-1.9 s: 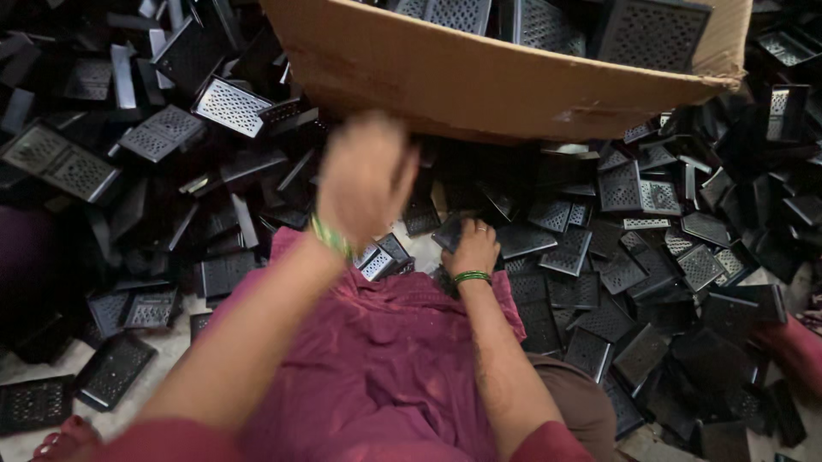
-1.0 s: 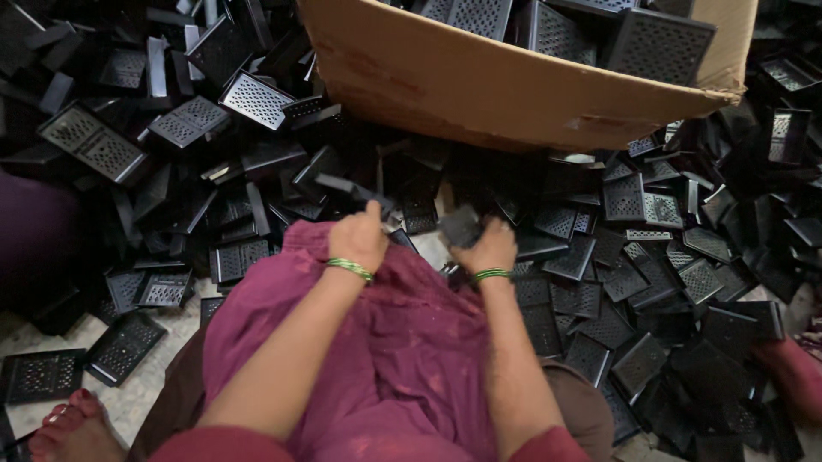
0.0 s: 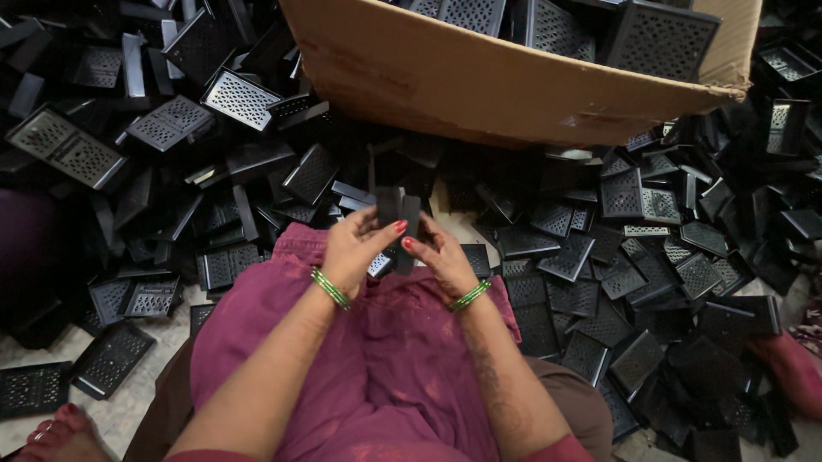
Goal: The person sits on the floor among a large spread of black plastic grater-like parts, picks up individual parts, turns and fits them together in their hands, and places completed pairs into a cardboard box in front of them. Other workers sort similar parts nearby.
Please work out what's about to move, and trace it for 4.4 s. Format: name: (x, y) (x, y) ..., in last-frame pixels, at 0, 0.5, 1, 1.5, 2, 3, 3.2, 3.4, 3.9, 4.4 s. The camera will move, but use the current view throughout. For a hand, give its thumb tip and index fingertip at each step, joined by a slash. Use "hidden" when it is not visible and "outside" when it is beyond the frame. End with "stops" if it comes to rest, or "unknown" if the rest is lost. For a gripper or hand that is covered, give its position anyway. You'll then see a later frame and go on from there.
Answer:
black perforated plastic part: (388, 216) (371, 220) (362, 232) (383, 234) (381, 233) (377, 224) (385, 223) (386, 221) (383, 225) (373, 236)
black perforated plastic part: (408, 231) (397, 227) (380, 232) (393, 234) (390, 233) (387, 227) (395, 224) (399, 223) (393, 228) (377, 238)
left hand: (396, 226)/(394, 208) (392, 231)/(377, 207) (324, 193)/(371, 198) (358, 211)/(384, 202) (364, 211)/(381, 210) (375, 222)/(374, 201) (400, 233)/(381, 200) (405, 238)/(383, 199) (405, 242)/(379, 205) (352, 191)/(350, 214)
right hand: (409, 245)/(405, 213) (405, 257)/(407, 207) (388, 261)/(400, 213) (385, 260)/(401, 210) (384, 262)/(394, 217) (382, 270)/(396, 210) (394, 270)/(401, 212) (395, 270)/(405, 211) (398, 271)/(401, 220) (387, 261)/(390, 235)

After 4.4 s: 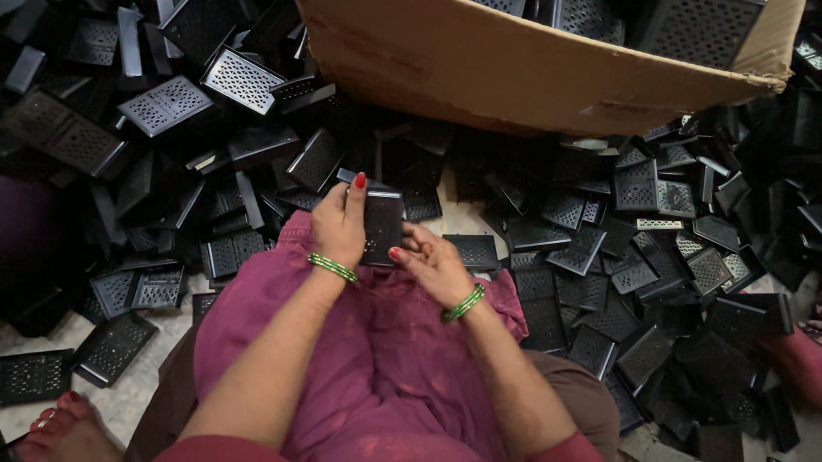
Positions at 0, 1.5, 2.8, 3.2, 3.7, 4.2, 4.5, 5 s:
black perforated plastic part: (380, 227) (394, 195) (404, 177) hidden hidden hidden hidden hidden
black perforated plastic part: (384, 228) (398, 198) (408, 183) hidden hidden hidden hidden hidden
black perforated plastic part: (471, 252) (458, 244) (472, 237) (469, 228) (471, 223) (421, 233) (415, 235) (411, 234)
black perforated plastic part: hidden (382, 249) (382, 249) (382, 249) (382, 244) (396, 239) (404, 235) (402, 234)
left hand: (359, 180)/(356, 203) (381, 188)/(384, 173) (388, 195)/(362, 183) unknown
right hand: (393, 252)/(396, 225) (441, 261)/(448, 230) (466, 237)/(476, 221) (453, 244)/(488, 204) (457, 239)/(487, 213) (434, 221)/(435, 199) (429, 226)/(421, 202) (416, 230)/(420, 199)

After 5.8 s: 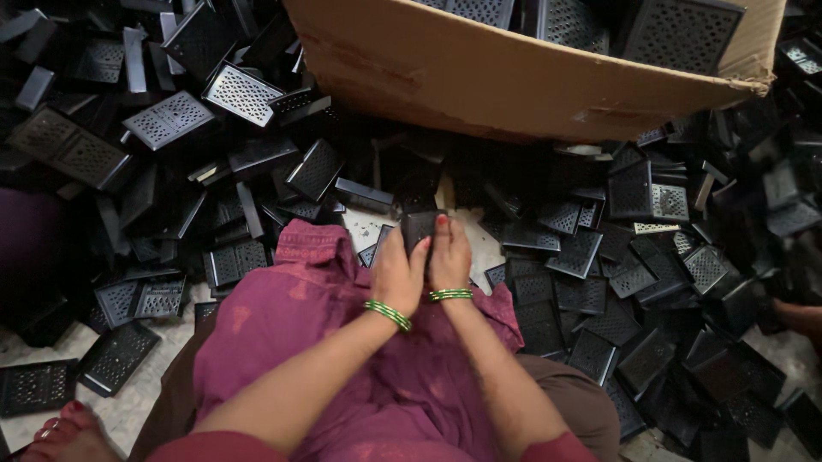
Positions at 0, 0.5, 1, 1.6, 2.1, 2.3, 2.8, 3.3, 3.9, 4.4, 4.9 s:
black perforated plastic part: (421, 234) (346, 93) hidden hidden hidden hidden hidden hidden hidden hidden hidden
black perforated plastic part: (415, 234) (338, 89) hidden hidden hidden hidden hidden hidden hidden hidden hidden
black perforated plastic part: (365, 195) (365, 195) (365, 195) (375, 200) (415, 234) (415, 236) (420, 237) (419, 238) (423, 242) hidden hidden
black perforated plastic part: (384, 244) (384, 244) (391, 252) (449, 220) (428, 241) (430, 241) (426, 238) (424, 238) (427, 242) hidden hidden
black perforated plastic part: hidden hidden hidden (373, 251) (373, 251) (373, 251) (373, 251) (373, 251) (376, 255) (378, 257) (403, 252)
left hand: (421, 235)/(403, 224) (341, 93)/(298, 65) (368, 50)/(343, 11) (370, 203)/(369, 192) (419, 229)/(414, 229) (430, 239)/(404, 220) (424, 235)/(413, 207) (419, 234)/(417, 210) (413, 222)/(413, 215) unknown
right hand: (441, 220)/(436, 228) (416, 234)/(421, 226) (398, 265)/(410, 232) (447, 224)/(452, 215) (450, 221)/(426, 219) (438, 222)/(432, 210) (439, 214)/(432, 199) (445, 220)/(433, 197) (452, 213)/(438, 223) (389, 275)/(386, 241) (405, 279)/(422, 237)

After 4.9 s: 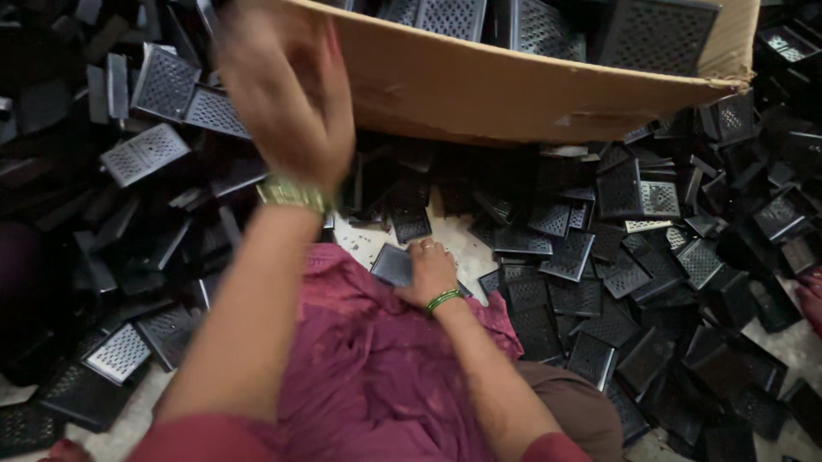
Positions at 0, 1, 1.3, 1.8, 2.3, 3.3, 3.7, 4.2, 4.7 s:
black perforated plastic part: (394, 266) (402, 246) (432, 226) (409, 239) (392, 247) (387, 238) (395, 263) (225, 95) hidden
black perforated plastic part: hidden (371, 264) (369, 290) (369, 290) (369, 290) (369, 290) (368, 285) (367, 281) (422, 245)
black perforated plastic part: hidden hidden hidden (372, 224) (381, 246) (385, 236) (396, 263) (221, 90) hidden
left hand: (345, 59)/(329, 40) (379, 247)/(366, 250) (361, 187)/(337, 167) (358, 219)/(365, 203) (379, 232)/(383, 213) (385, 234)/(396, 225) (382, 234)/(380, 232) (164, 31)/(170, 29) outside
right hand: (399, 290)/(414, 247) (410, 242)/(411, 226) (427, 232)/(445, 211) (413, 241)/(406, 226) (395, 252)/(392, 232) (389, 258)/(406, 222) (417, 234)/(418, 239) (369, 278)/(383, 254) (428, 255)/(436, 223)

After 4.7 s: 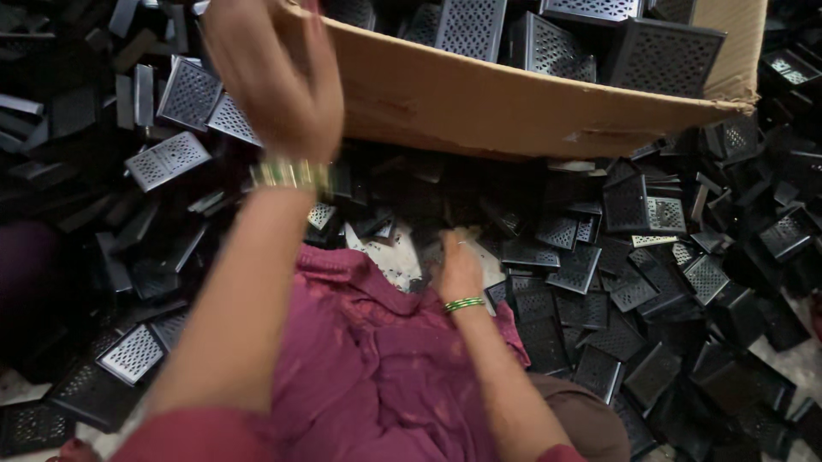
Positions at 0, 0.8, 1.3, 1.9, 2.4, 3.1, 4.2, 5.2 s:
black perforated plastic part: (434, 254) (411, 269) (450, 249) (411, 254) (424, 265) (400, 248) (386, 255) (417, 262)
black perforated plastic part: hidden hidden (388, 269) (392, 263) (402, 264) (376, 248) (381, 254) (416, 264)
left hand: outside (347, 179)/(355, 177) (399, 286)/(370, 251) (401, 291)/(392, 241) (406, 288)/(400, 222) (336, 210)/(384, 223) (334, 217)/(378, 229) (403, 239)/(407, 237)
right hand: (436, 265)/(444, 233) (418, 282)/(407, 259) (474, 219)/(444, 231) (404, 266)/(408, 234) (422, 261)/(413, 250) (379, 275)/(422, 222) (379, 278)/(394, 235) (439, 238)/(434, 241)

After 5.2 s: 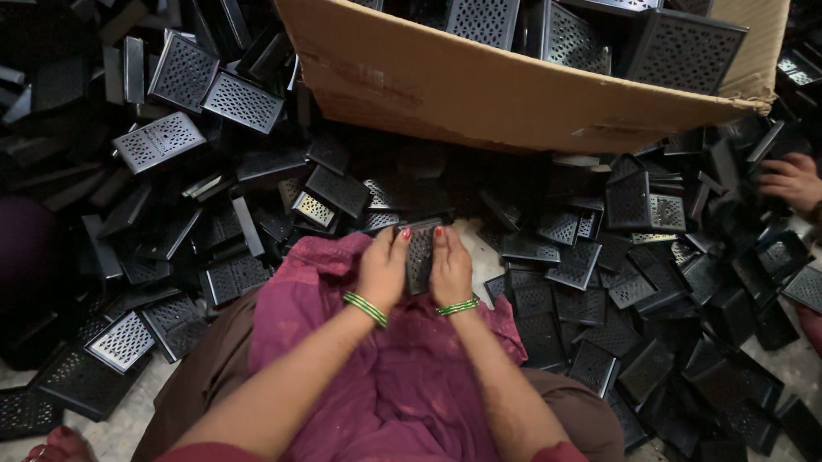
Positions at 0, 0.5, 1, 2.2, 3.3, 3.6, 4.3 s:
black perforated plastic part: (421, 257) (367, 62) hidden hidden hidden hidden hidden
black perforated plastic part: (416, 257) (359, 57) hidden hidden hidden hidden hidden
black perforated plastic part: hidden hidden hidden (303, 216) (380, 268) (378, 251) (384, 252)
left hand: (404, 230)/(407, 229) (350, 60)/(304, 14) outside (317, 234)/(303, 196) (378, 263)/(387, 242) (380, 268)/(377, 229) (386, 273)/(379, 229)
right hand: (440, 231)/(435, 233) (421, 246)/(444, 210) (423, 258)/(432, 247) (407, 231)/(437, 196) (397, 282)/(411, 244) (404, 272)/(410, 238) (395, 278)/(399, 241)

